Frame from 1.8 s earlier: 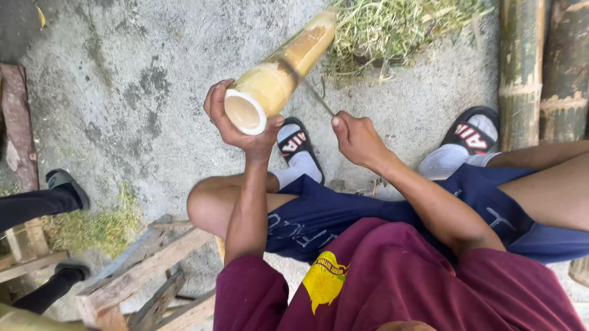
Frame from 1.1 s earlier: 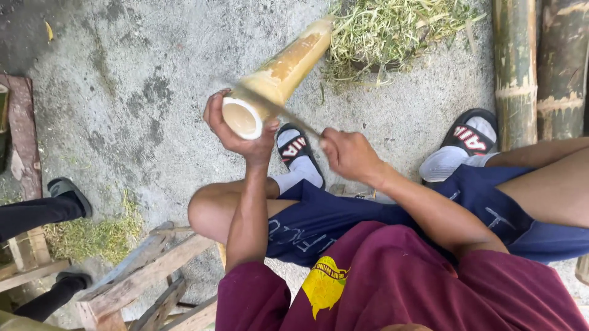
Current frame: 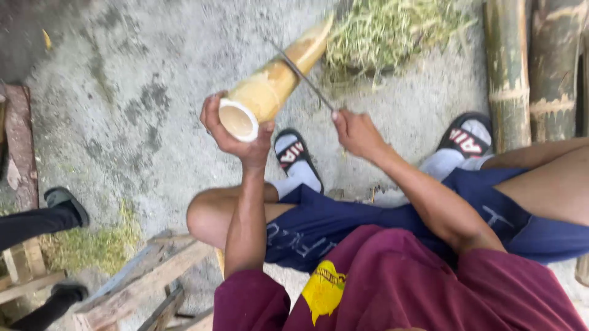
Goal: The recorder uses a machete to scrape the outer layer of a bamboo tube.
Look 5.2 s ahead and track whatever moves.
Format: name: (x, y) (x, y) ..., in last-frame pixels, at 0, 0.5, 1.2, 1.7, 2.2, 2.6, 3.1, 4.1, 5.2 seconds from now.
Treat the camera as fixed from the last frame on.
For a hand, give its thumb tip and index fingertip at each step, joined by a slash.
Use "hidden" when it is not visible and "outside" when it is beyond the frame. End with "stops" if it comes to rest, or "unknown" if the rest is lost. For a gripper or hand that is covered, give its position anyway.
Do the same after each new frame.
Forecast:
yellow scraped bamboo tube: (271, 83) (267, 87) (263, 88) (261, 90) (264, 95) (270, 98) (276, 98) (271, 96) (268, 94)
machete: (308, 83) (285, 97) (286, 103) (302, 84) (277, 111) (302, 89) (288, 108) (284, 107) (282, 102)
left hand: (273, 122)/(214, 98) (256, 110)/(207, 95) (249, 113)/(198, 97) (242, 117)/(194, 99) (251, 126)/(205, 102) (263, 129)/(215, 107) (274, 137)/(222, 107) (268, 130)/(218, 106) (265, 124)/(213, 105)
right hand: (334, 114)/(341, 124) (320, 125)/(326, 134) (318, 130)/(321, 139) (329, 113)/(334, 125) (313, 140)/(319, 143) (327, 119)/(333, 130) (323, 138)/(326, 141) (319, 139)/(325, 146) (316, 136)/(321, 143)

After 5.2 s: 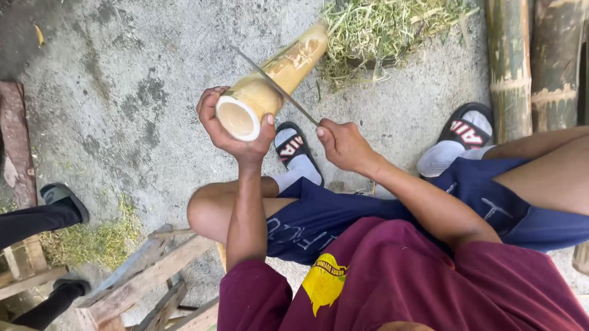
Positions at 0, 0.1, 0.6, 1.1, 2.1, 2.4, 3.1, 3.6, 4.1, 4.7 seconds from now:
yellow scraped bamboo tube: (271, 84) (269, 84) (267, 84) (266, 83) (257, 89) (261, 93) (262, 92) (266, 92) (255, 93) (254, 94)
machete: (284, 94) (304, 81) (283, 97) (313, 72) (293, 87) (293, 87) (283, 105) (291, 88) (299, 79) (277, 98)
right hand: (318, 128)/(323, 136) (330, 111)/(337, 123) (318, 131)/(324, 140) (338, 104)/(344, 115) (325, 123)/(329, 136) (324, 123)/(330, 138) (316, 135)/(323, 142) (322, 126)/(329, 135) (325, 112)/(333, 125) (311, 132)/(318, 138)

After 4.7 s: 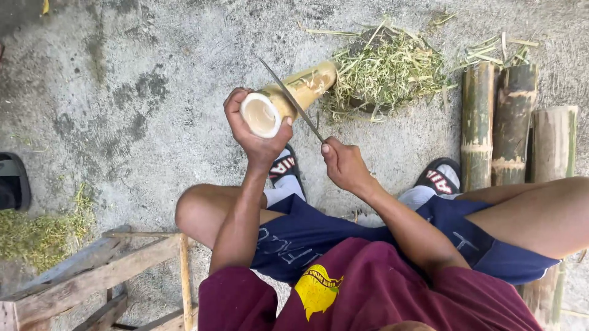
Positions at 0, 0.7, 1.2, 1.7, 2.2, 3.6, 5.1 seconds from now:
machete: (298, 109) (314, 96) (318, 103) (309, 100) (320, 99) (310, 106) (306, 102)
left hand: (286, 118)/(245, 93) (287, 117)/(246, 91) (287, 118)/(247, 92) (285, 117)/(249, 87) (292, 123)/(259, 90) (291, 121)/(253, 91) (286, 109)/(241, 91)
right hand: (324, 145)/(326, 152) (334, 131)/(335, 150) (334, 133)/(331, 150) (332, 134)/(334, 145) (338, 130)/(341, 145) (329, 139)/(332, 153) (327, 136)/(328, 149)

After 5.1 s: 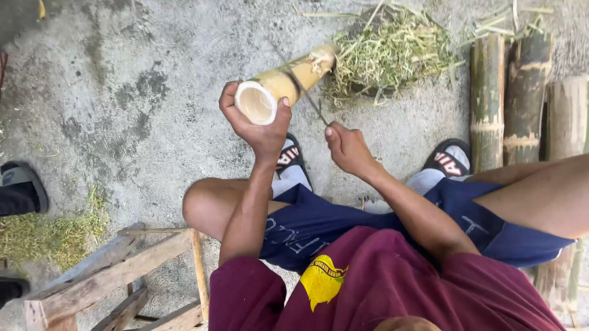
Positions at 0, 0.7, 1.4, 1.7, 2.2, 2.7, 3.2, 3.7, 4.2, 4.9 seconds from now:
yellow scraped bamboo tube: (283, 85) (285, 84) (287, 86) (288, 86) (286, 83) (269, 72) (286, 82) (292, 87) stops
machete: (305, 93) (307, 96) (321, 90) (312, 93) (320, 84) (342, 73) (309, 93) (302, 104) (316, 95) (309, 98)
left hand: (283, 102)/(235, 85) (284, 103)/(239, 82) (288, 105)/(242, 83) (288, 107)/(243, 82) (284, 104)/(240, 80) (256, 82)/(204, 62) (284, 104)/(242, 71) (290, 116)/(250, 84) (289, 113)/(251, 83) (288, 112)/(248, 80)
right hand: (328, 128)/(330, 140) (329, 128)/(330, 141) (334, 122)/(337, 138) (333, 125)/(335, 138) (338, 118)/(340, 134) (350, 111)/(347, 118) (332, 131)/(332, 140) (331, 138)/(334, 149) (336, 127)/(338, 142) (335, 134)/(336, 146)

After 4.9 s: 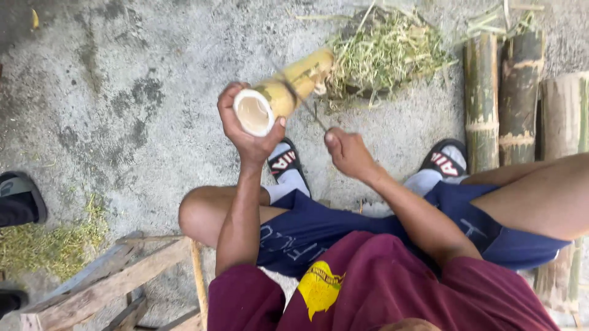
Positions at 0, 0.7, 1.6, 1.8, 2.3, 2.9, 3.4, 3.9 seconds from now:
machete: (303, 101) (299, 96) (308, 89) (299, 102) (311, 86) (313, 82) (297, 98) (320, 85)
left hand: (280, 117)/(238, 87) (282, 118)/(239, 89) (275, 114)/(232, 87) (276, 115)/(232, 87) (274, 113)/(231, 86) (270, 110)/(226, 88) (274, 109)/(230, 87) (270, 113)/(228, 84)
right hand: (330, 136)/(332, 148) (326, 131)/(327, 143) (328, 123)/(332, 139) (323, 130)/(325, 142) (330, 120)/(334, 134) (332, 117)/(335, 134) (323, 129)/(326, 138) (338, 115)/(340, 133)

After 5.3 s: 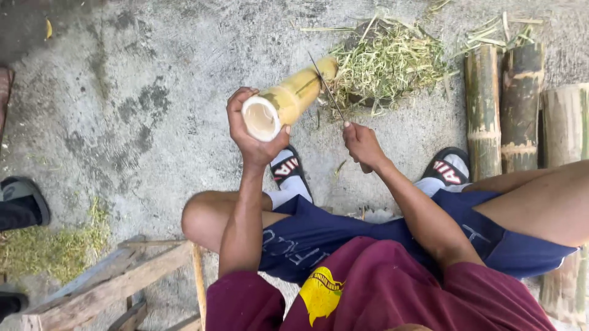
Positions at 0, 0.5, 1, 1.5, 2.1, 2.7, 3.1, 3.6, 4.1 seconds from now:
machete: (329, 92) (327, 90) (305, 104) (308, 108) (306, 103) (314, 99) (312, 105) (303, 107) (307, 101)
left hand: (285, 124)/(250, 94) (290, 128)/(263, 94) (286, 125)/(252, 93) (287, 127)/(257, 95) (282, 122)/(251, 91) (282, 123)/(250, 91) (287, 128)/(260, 95) (289, 128)/(258, 94) (285, 126)/(252, 94)
right hand: (347, 122)/(347, 139) (347, 126)/(342, 136) (331, 137)/(335, 150) (332, 138)/(334, 154) (331, 134)/(335, 147) (335, 127)/(337, 140) (333, 134)/(336, 148) (327, 137)/(330, 147) (330, 130)/(334, 145)

